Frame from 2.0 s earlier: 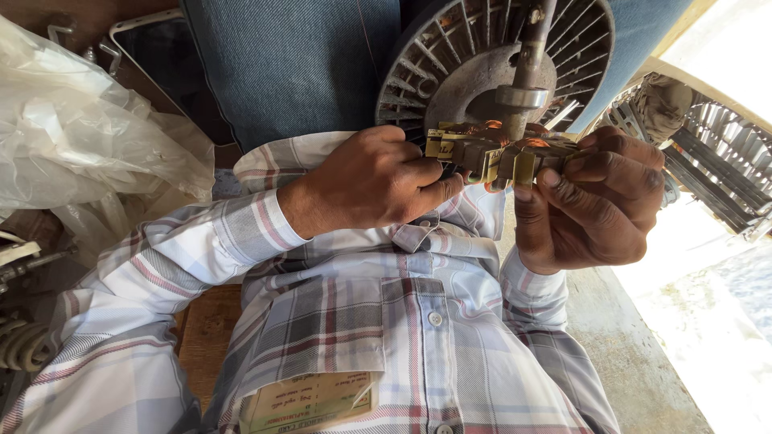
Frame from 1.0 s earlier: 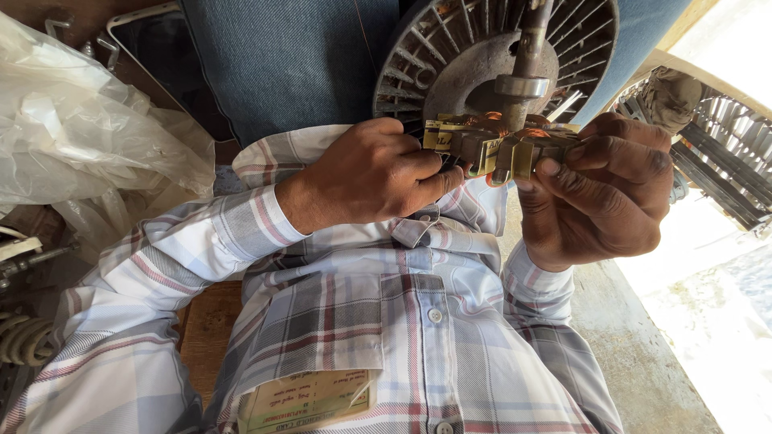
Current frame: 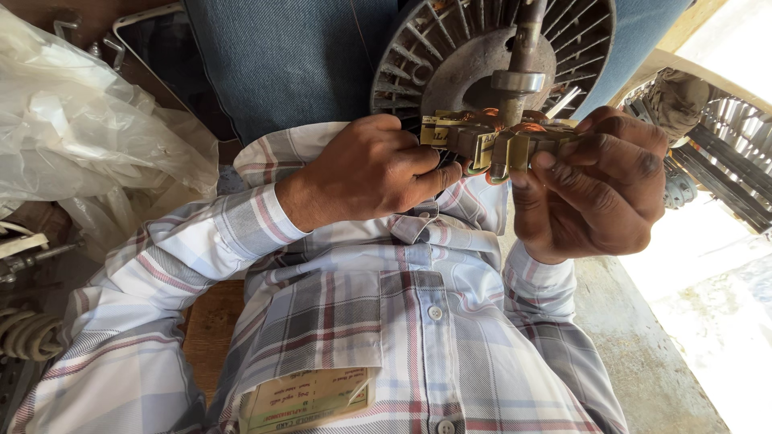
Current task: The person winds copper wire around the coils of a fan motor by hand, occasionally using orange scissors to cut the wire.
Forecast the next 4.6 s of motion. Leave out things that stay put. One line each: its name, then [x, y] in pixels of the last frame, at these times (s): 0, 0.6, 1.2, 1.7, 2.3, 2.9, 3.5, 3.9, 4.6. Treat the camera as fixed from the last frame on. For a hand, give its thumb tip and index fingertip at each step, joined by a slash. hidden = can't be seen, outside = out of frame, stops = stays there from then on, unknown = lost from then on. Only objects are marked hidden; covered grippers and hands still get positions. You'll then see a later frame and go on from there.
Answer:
fan motor stator with steel shaft: [504, 137] [506, 144] [521, 147] [519, 140] [532, 158] [535, 164] [531, 156] [527, 169] [503, 176]
thin copper wire: [361, 36] hidden hidden hidden [431, 17] [432, 26] [428, 14] [416, 20] [350, 204]
left hand: [446, 173]/[459, 166] [490, 208]/[470, 159] [511, 149]/[487, 143] [509, 150]/[493, 128] [515, 176]/[491, 148] [514, 181]/[495, 151] [518, 151]/[527, 133] [526, 143]/[518, 143] [454, 294]/[445, 278]
right hand: [513, 163]/[539, 160] [504, 166]/[539, 159] [512, 169]/[549, 165] [495, 157]/[543, 160] [562, 187]/[559, 157] [553, 185]/[561, 176] [538, 170]/[542, 156] [602, 164]/[551, 139] [461, 228]/[469, 234]

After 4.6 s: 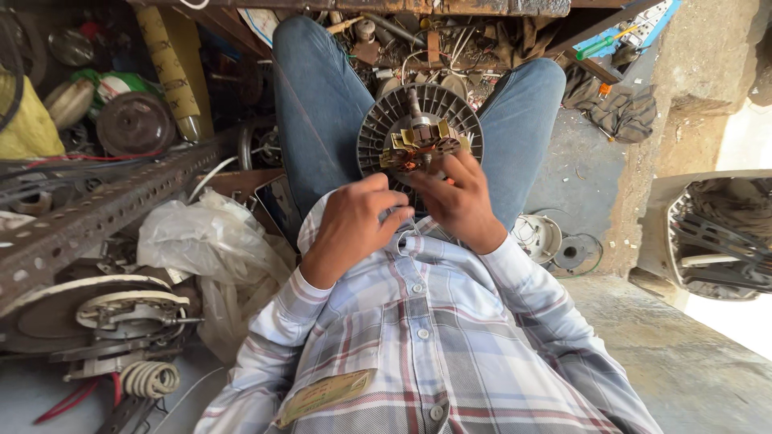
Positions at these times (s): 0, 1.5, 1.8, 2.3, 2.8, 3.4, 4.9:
thin copper wire: [318, 139] [338, 130] [337, 128] [335, 125] [334, 121] hidden [317, 77]
left hand: [412, 213]/[402, 204] [417, 207]/[410, 202] [419, 95]/[405, 89] [443, 62]/[422, 54] [419, 210]/[410, 204] [458, 52]/[437, 52] [413, 138]/[392, 136]
right hand: [421, 190]/[410, 176] [440, 157]/[435, 142] [425, 183]/[423, 153] [436, 107]/[448, 108] [449, 140]/[449, 133] [433, 105]/[435, 90] [435, 117]/[438, 114]

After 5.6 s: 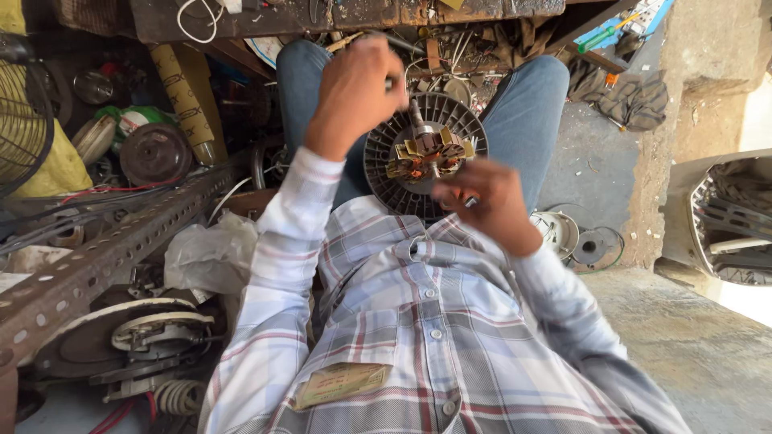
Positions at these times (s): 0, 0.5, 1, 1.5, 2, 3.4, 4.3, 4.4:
thin copper wire: [329, 128] [338, 139] [336, 134] [334, 130] [332, 125] hidden [343, 127] [344, 143]
left hand: [403, 87]/[389, 85] [440, 192]/[430, 197] [415, 120]/[398, 118] [448, 72]/[436, 69] [423, 205]/[414, 203] [419, 118]/[394, 108] [446, 187]/[435, 183] [440, 204]/[430, 200]
right hand: [438, 180]/[448, 174] [439, 132]/[433, 130] [431, 199]/[428, 167] [425, 121]/[433, 118] [442, 188]/[439, 168] [429, 167]/[428, 158] [445, 130]/[435, 126] [446, 122]/[442, 114]

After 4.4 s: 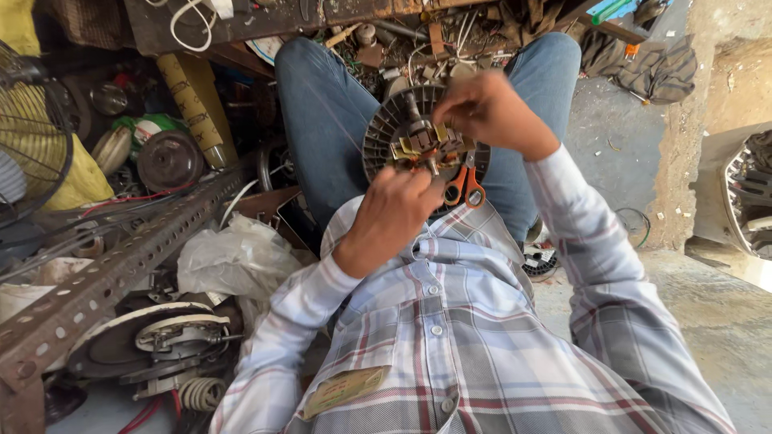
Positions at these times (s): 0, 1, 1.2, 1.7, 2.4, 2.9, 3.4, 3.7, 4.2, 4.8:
fan motor stator with steel shaft: [426, 145] [449, 149] [428, 142] [430, 161] [418, 145] [415, 153] [416, 155] [427, 155] [417, 165] [404, 161]
thin copper wire: [340, 145] [340, 146] [341, 146] hidden hidden [331, 137] [297, 162] [296, 94] [307, 122] [319, 152]
left hand: [442, 201]/[431, 198] [449, 124]/[441, 132] [441, 208]/[435, 198] [418, 99]/[402, 102] [398, 71]/[388, 76] [436, 186]/[430, 184] [401, 202]/[394, 206] [403, 130]/[393, 137] [410, 94]/[400, 100] [402, 216]/[397, 213]
right hand: [446, 115]/[441, 107] [436, 116]/[427, 111] [445, 113]/[447, 103] [445, 196]/[450, 173] [433, 112]/[410, 90] [420, 142]/[416, 137] [432, 195]/[421, 172] [434, 200]/[426, 169] [404, 138]/[395, 131] [423, 191]/[410, 175]

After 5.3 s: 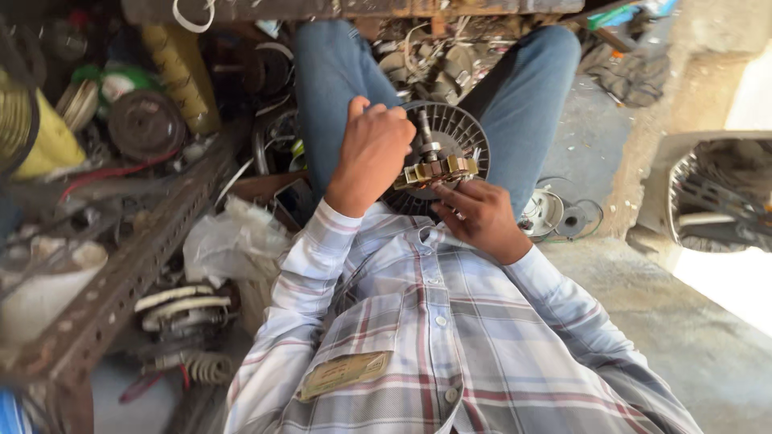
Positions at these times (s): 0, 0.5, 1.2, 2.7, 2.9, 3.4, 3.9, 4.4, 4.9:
fan motor stator with steel shaft: [435, 170] [442, 171] [424, 175] [413, 181] [418, 168] [432, 165] [437, 162] [430, 168] [443, 164]
thin copper wire: hidden hidden [319, 152] [329, 131] [329, 149] [332, 131] [335, 109] hidden hidden
left hand: [411, 140]/[406, 142] [476, 103]/[464, 102] [421, 229]/[414, 228] [433, 213]/[427, 208] [421, 222]/[418, 215] [418, 138]/[410, 141] [441, 175]/[433, 181] [410, 157]/[403, 166] [447, 143]/[433, 148]
right hand: [438, 207]/[435, 185] [448, 144]/[443, 140] [442, 198]/[439, 187] [424, 169]/[415, 165] [454, 142]/[456, 129] [435, 209]/[436, 187] [432, 137]/[429, 133] [431, 207]/[427, 185] [432, 129]/[427, 124]

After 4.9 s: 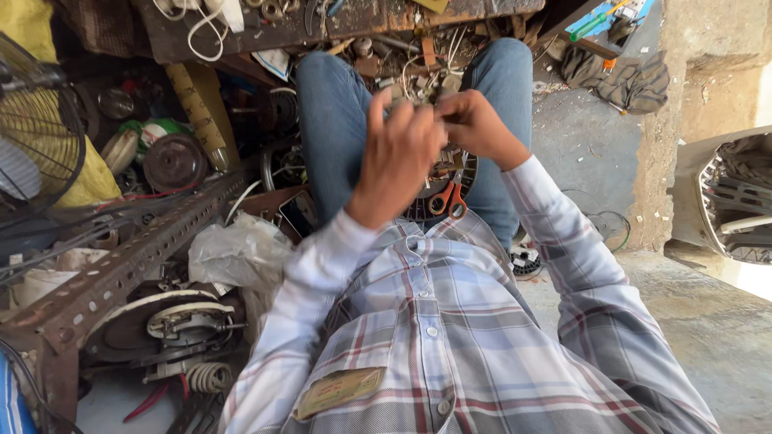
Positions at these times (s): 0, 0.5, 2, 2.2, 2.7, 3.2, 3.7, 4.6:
fan motor stator with steel shaft: [444, 163] [427, 162] [423, 159] [420, 161] [426, 159] [421, 161] [423, 162] [444, 164]
thin copper wire: hidden hidden [330, 132] [332, 151] [313, 119] [326, 124] [338, 129] hidden
left hand: [438, 132]/[426, 138] [400, 146]/[398, 156] [425, 171]/[418, 172] [427, 199]/[421, 198] [404, 180]/[403, 184] [422, 93]/[411, 89] [433, 206]/[431, 207] [435, 137]/[430, 136]
right hand: [430, 129]/[425, 125] [427, 202]/[424, 179] [451, 148]/[422, 147] [450, 150]/[422, 147] [435, 196]/[428, 176] [447, 134]/[460, 142] [441, 137]/[435, 130] [430, 134]/[428, 131]

